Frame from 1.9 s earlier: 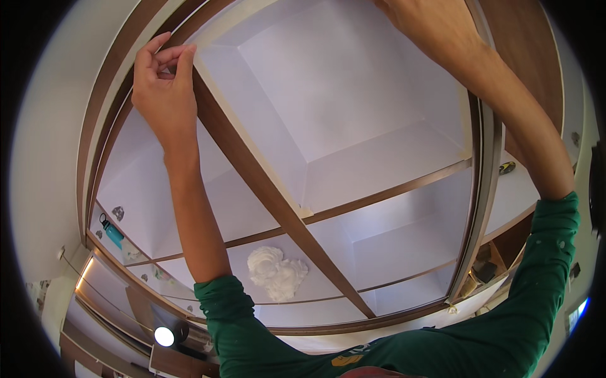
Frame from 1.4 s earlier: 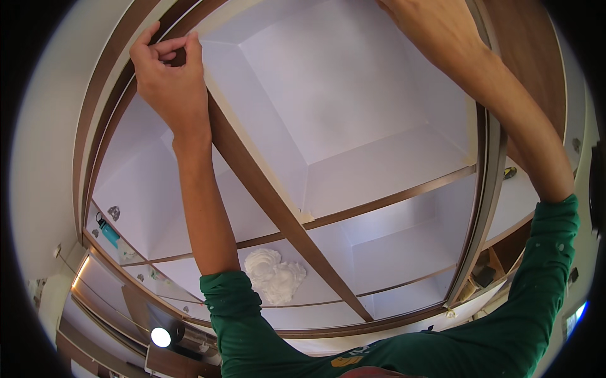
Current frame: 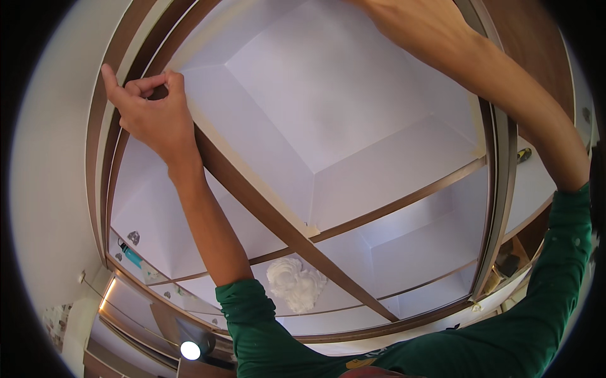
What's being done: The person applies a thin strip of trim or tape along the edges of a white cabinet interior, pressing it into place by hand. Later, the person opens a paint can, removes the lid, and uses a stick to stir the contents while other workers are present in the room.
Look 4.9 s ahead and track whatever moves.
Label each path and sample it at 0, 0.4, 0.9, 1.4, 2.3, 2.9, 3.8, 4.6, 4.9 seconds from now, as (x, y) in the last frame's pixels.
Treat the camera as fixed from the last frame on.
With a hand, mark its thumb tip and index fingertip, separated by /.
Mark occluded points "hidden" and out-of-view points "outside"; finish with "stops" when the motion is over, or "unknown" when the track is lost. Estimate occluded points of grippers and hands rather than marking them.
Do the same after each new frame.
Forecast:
long masking tape strip: (210, 26) (217, 23) (208, 28) (211, 22) (219, 15) (221, 13) (221, 12) (208, 25) (204, 28)
left hand: (172, 72)/(114, 67) (172, 72)/(114, 61) (170, 69)/(145, 73) (171, 67)/(156, 79) (170, 68)/(118, 65) (172, 68)/(123, 68) (171, 68)/(117, 67) (176, 70)/(104, 80) (179, 69)/(107, 77)

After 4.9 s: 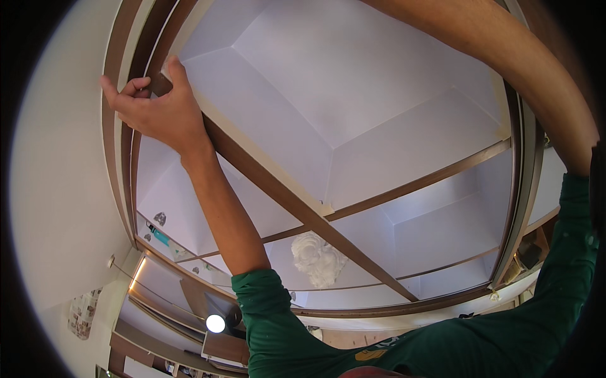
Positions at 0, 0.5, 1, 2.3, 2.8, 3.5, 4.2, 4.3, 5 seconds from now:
long masking tape strip: (193, 20) (194, 21) (192, 21) (171, 48) outside outside outside outside outside
left hand: (180, 61)/(110, 82) (170, 70)/(115, 77) (172, 69)/(121, 70) outside outside outside unknown

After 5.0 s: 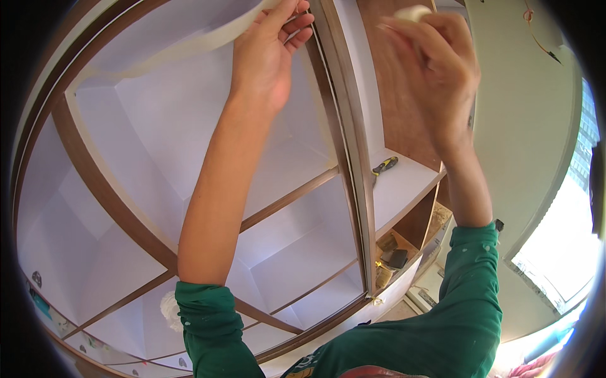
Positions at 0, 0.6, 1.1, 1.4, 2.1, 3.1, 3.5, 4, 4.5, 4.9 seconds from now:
long masking tape strip: (194, 45) (200, 56) (191, 63) (193, 64) (201, 55) (215, 2) outside outside outside outside
masking tape roll: (413, 16) (384, 168) (391, 174) (391, 174) (391, 174) (391, 174) hidden hidden hidden hidden
left hand: (291, 5)/(296, 3) (283, 24)/(296, 17) (265, 27)/(292, 24) (261, 34)/(290, 25) (277, 49)/(279, 24) outside outside outside/(311, 6) outside outside
right hand: (388, 36)/(390, 29) (375, 172)/(371, 162) (386, 67)/(386, 56) (289, 19)/(299, 6) (293, 10)/(304, 6) (298, 7)/(335, 15) outside/(355, 6) outside outside outside

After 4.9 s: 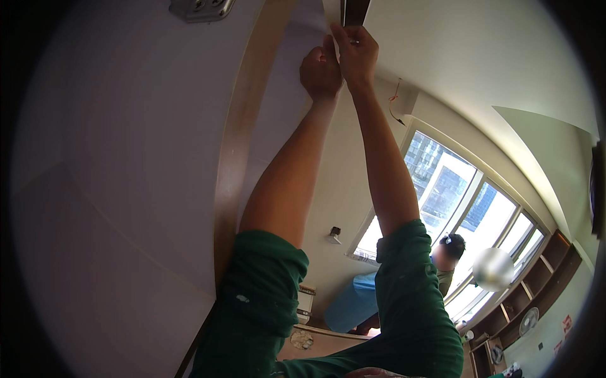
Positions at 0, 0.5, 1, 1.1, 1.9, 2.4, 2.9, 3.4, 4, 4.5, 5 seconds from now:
left hand: (331, 38)/(332, 61) (333, 42)/(329, 67) (306, 28)/(312, 45) (310, 8)/(310, 23) (334, 0)/(319, 10) outside/(320, 10) outside/(320, 10) (325, 1)/(317, 14) (319, 12)/(312, 23) (327, 26)/(323, 34) (326, 32)/(323, 44)

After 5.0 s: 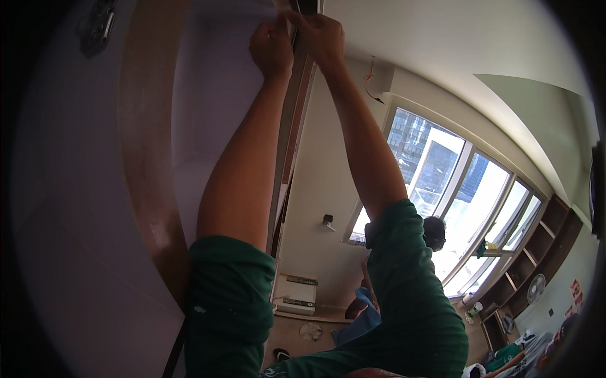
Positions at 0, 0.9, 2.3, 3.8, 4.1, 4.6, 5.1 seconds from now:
long masking tape strip: (282, 7) (286, 20) (291, 31) hidden hidden hidden hidden
left hand: (282, 17)/(282, 30) (287, 22)/(278, 31) (286, 17)/(277, 29) (286, 20)/(278, 30) (286, 18)/(274, 29) (289, 21)/(272, 30) (279, 23)/(266, 25)
right hand: (287, 16)/(301, 23) (289, 24)/(297, 30) (294, 18)/(296, 28) (295, 19)/(301, 30) (315, 33)/(319, 42) (357, 182)/(356, 191) (362, 276)/(362, 284)

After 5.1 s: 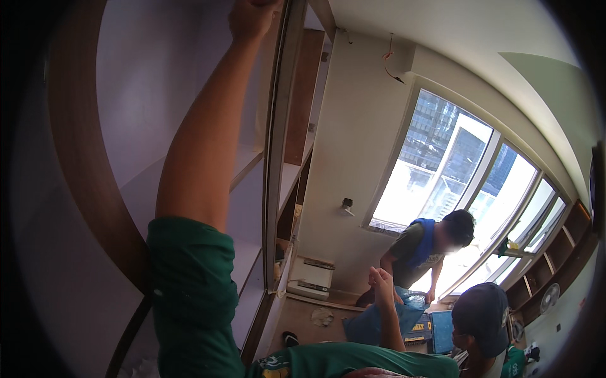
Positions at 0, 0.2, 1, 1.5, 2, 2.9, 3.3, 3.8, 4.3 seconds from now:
long masking tape strip: hidden hidden (261, 2) outside outside hidden hidden hidden hidden
left hand: (275, 1)/(263, 4) (278, 1)/(266, 5) (278, 8)/(255, 12) outside outside (381, 15)/outside (318, 277)/(313, 264) (253, 345)/(244, 339) (260, 348)/(253, 341)
right hand: (371, 268)/(371, 276) (374, 276)/(372, 284) (369, 279)/(368, 286) (368, 280)/(367, 288) (386, 293)/(382, 299) (383, 251)/(378, 255) (337, 47)/(338, 37) outside outside

